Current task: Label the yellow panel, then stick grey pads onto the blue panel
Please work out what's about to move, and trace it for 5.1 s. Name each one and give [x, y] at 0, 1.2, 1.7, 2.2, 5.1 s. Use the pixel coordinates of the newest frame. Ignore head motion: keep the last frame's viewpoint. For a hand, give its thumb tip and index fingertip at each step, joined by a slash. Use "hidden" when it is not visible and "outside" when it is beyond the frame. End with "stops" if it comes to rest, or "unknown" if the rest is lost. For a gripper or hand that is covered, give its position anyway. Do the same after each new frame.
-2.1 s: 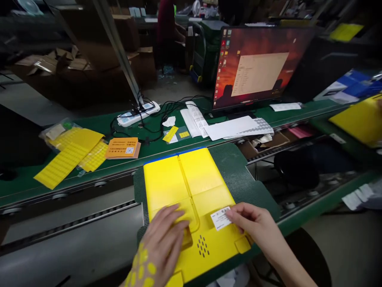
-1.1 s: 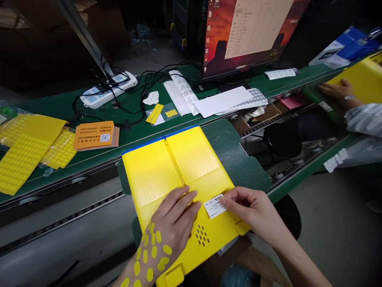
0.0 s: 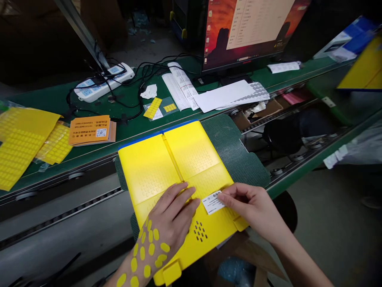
yellow plastic unit with blue base panel: [178, 198] [175, 196] [177, 200] [177, 195] [188, 125]
sheet of grey pads: [249, 95] [249, 95] [249, 95] [249, 95] [242, 88]
left hand: [188, 213]/[199, 203] [199, 211]/[211, 196] [221, 261]/[230, 230] [123, 204]/[120, 188] [154, 83]/[159, 89]
right hand: [219, 197]/[220, 201] [221, 196]/[224, 199] [233, 228]/[222, 204] unknown

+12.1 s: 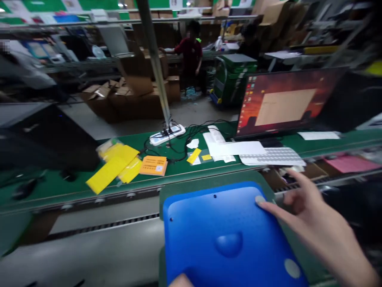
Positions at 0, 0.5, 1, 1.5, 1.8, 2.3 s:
round grey pad: hidden [259, 285] [249, 277] [250, 274] [249, 272] [208, 256]
right hand: [268, 201]/[287, 179] outside/[284, 257] [261, 286]/[274, 251] [262, 282]/[274, 247] [261, 281]/[274, 246] [213, 254]/[222, 227]

